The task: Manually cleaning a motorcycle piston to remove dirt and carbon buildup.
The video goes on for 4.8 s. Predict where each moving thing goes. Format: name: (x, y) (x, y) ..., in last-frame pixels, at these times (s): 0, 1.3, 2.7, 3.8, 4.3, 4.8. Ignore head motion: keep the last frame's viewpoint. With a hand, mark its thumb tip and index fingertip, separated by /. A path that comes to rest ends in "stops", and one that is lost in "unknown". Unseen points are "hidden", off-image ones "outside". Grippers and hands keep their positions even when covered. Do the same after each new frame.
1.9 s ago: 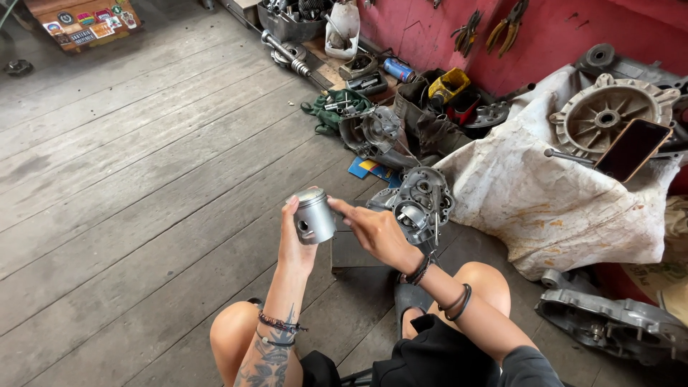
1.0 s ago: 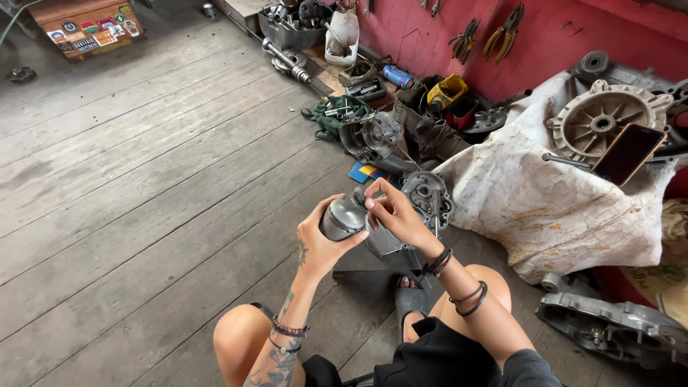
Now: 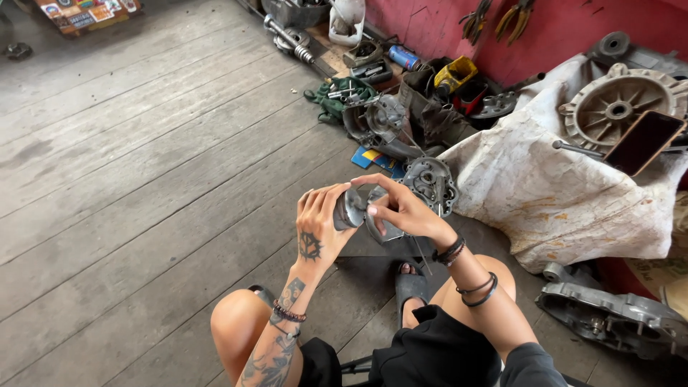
small dark cleaning brush: (361, 199) (368, 198) (372, 192) stops
left hand: (358, 221)/(349, 186) (357, 216)/(349, 181) (360, 225)/(356, 186) (367, 224)/(346, 182) (368, 228)/(357, 188) (366, 231)/(358, 196)
right hand: (368, 208)/(353, 181) (370, 203)/(366, 190) (374, 188)/(376, 182) (374, 195)/(375, 189) (376, 182)/(380, 181) (379, 179)/(379, 180)

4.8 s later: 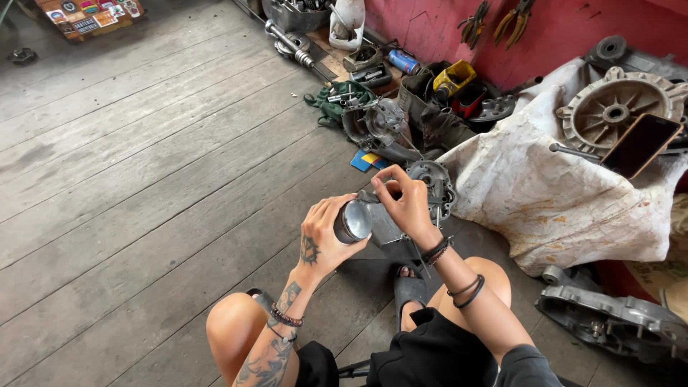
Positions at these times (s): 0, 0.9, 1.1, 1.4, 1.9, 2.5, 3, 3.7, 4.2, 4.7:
silver metal piston: (353, 221) (354, 227) (352, 224) (355, 226) (339, 216) (345, 221) (334, 209) (321, 215) (332, 220) (329, 213)
small dark cleaning brush: (371, 196) (352, 188) (365, 182) (374, 176) (352, 173) (373, 178) (386, 167) (359, 223) (359, 230) (374, 201)
left hand: (363, 235)/(354, 199) (370, 239)/(364, 202) (365, 232)/(363, 201) (370, 234)/(366, 201) (349, 206)/(348, 196) (341, 201)/(336, 206) (327, 193)/(340, 188) (314, 191)/(326, 185) (335, 203)/(343, 193) (334, 199)/(331, 186)
right hand: (374, 183)/(375, 184) (353, 198)/(357, 182) (358, 195)/(368, 181) (364, 187)/(374, 179) (366, 189)/(365, 195) (358, 191)/(365, 201) (385, 172)/(376, 189) (355, 222)/(367, 230) (360, 227)/(369, 227) (367, 211)/(374, 207)

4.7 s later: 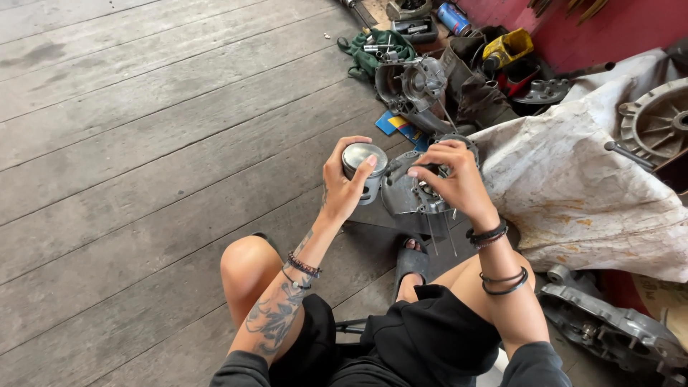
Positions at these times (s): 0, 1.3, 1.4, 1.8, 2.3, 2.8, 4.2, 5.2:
silver metal piston: (364, 171) (365, 170) (366, 169) (368, 164) (367, 167) (365, 164) (356, 159) (473, 144)
small dark cleaning brush: (415, 168) (401, 173) (386, 188) (396, 179) (394, 182) (395, 173) (427, 139) (467, 209)
left hand: (375, 157)/(371, 142) (389, 169)/(373, 144) (391, 169)/(374, 144) (382, 159)/(368, 137) (381, 159)/(367, 137) (380, 159)/(367, 138) (347, 137)/(347, 125) (486, 284)/(477, 249)
right hand: (405, 176)/(413, 174) (402, 179)/(411, 175) (395, 188)/(404, 182) (403, 179)/(411, 175) (401, 184)/(411, 178) (404, 178)/(413, 173) (399, 173)/(402, 154) (500, 139)/(475, 156)

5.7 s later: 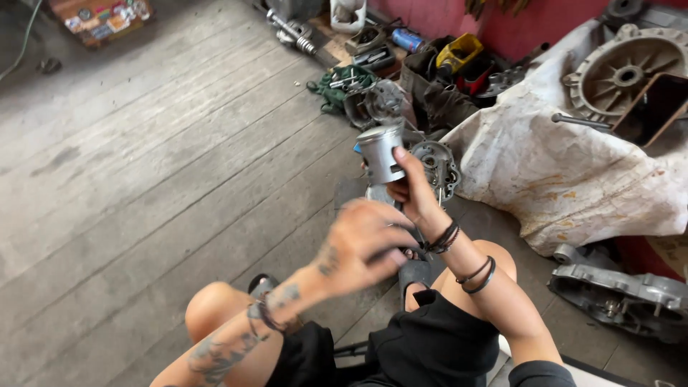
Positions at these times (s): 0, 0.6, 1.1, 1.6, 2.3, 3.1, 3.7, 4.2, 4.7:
silver metal piston: (383, 155) (287, 207) (277, 210) (311, 172) (301, 156) (288, 165) (283, 164) stops
small dark cleaning brush: (414, 241) (303, 188) (297, 210) (327, 191) (330, 178) (321, 183) (318, 180) (320, 189) (325, 181)
left hand: (406, 260)/(410, 240) (280, 192)/(288, 189) (255, 187)/(277, 190) (296, 152)/(318, 156) (287, 143)/(303, 133) (254, 154)/(287, 141) (255, 155)/(285, 141) (264, 152)/(290, 140) (270, 153)/(293, 139)
right hand: (397, 147)/(394, 162) (312, 192)/(311, 204) (303, 211)/(319, 224) (323, 200)/(334, 205) (333, 181)/(344, 191) (325, 185)/(339, 197) (325, 185)/(339, 199) (323, 191)/(338, 203) (329, 183)/(342, 198)

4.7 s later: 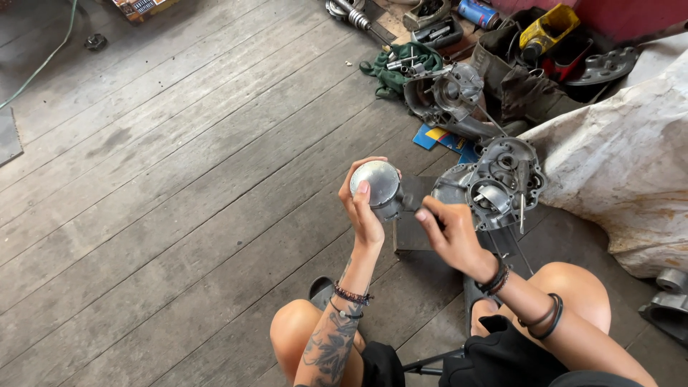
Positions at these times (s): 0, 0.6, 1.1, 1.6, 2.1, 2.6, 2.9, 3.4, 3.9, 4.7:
silver metal piston: (377, 188) (378, 190) (379, 190) (378, 191) (378, 188) (383, 178) (385, 174) (383, 174) (377, 172) (373, 176)
small dark cleaning brush: (413, 205) (409, 211) (416, 204) (409, 210) (400, 217) (415, 203) (414, 203) (417, 199) (418, 197) (413, 202)
left hand: (365, 181)/(387, 161) (366, 182)/(389, 162) (363, 183)/(389, 163) (360, 182)/(387, 165) (357, 177)/(382, 158) (357, 172)/(371, 149) (365, 171)/(371, 147) (373, 177)/(365, 147) (362, 179)/(362, 153) (338, 171)/(361, 154)
right hand: (419, 208)/(433, 227) (417, 213)/(430, 231) (418, 213)/(430, 229) (414, 214)/(426, 232) (408, 219)/(423, 231) (417, 210)/(429, 222) stops

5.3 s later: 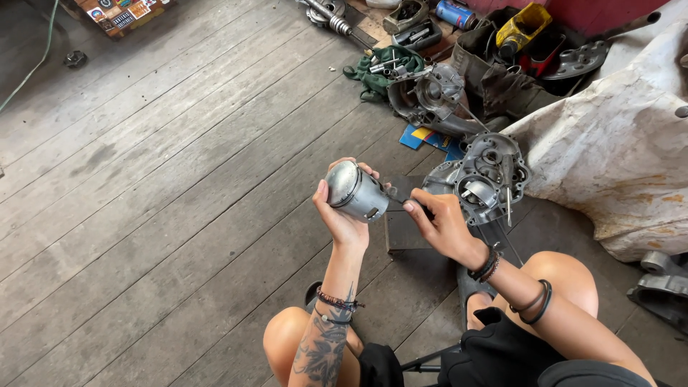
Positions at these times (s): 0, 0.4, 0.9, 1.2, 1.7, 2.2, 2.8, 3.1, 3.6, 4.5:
silver metal piston: (357, 191) (359, 193) (360, 193) (360, 194) (364, 192) (370, 197) (373, 198) (372, 197) (367, 190) (366, 186)
small dark cleaning brush: (402, 198) (399, 212) (400, 205) (400, 202) (393, 216) (404, 203) (406, 196) (407, 193) (395, 213) (392, 214)
left hand: (320, 182)/(350, 162) (328, 182)/(356, 163) (331, 183)/(360, 165) (333, 183)/(363, 166) (343, 180)/(371, 167) (346, 179)/(375, 170) (347, 180)/(378, 171) (347, 179)/(378, 169) (354, 178)/(371, 164) (356, 176)/(365, 164)
right hand: (405, 203)/(419, 221) (401, 212)/(416, 226) (402, 210)/(417, 223) (404, 207)/(419, 222) (401, 216)/(417, 226) (407, 208)/(419, 222) (407, 201)/(421, 219) (409, 199)/(423, 218) (401, 213)/(415, 225) (400, 215)/(414, 223)

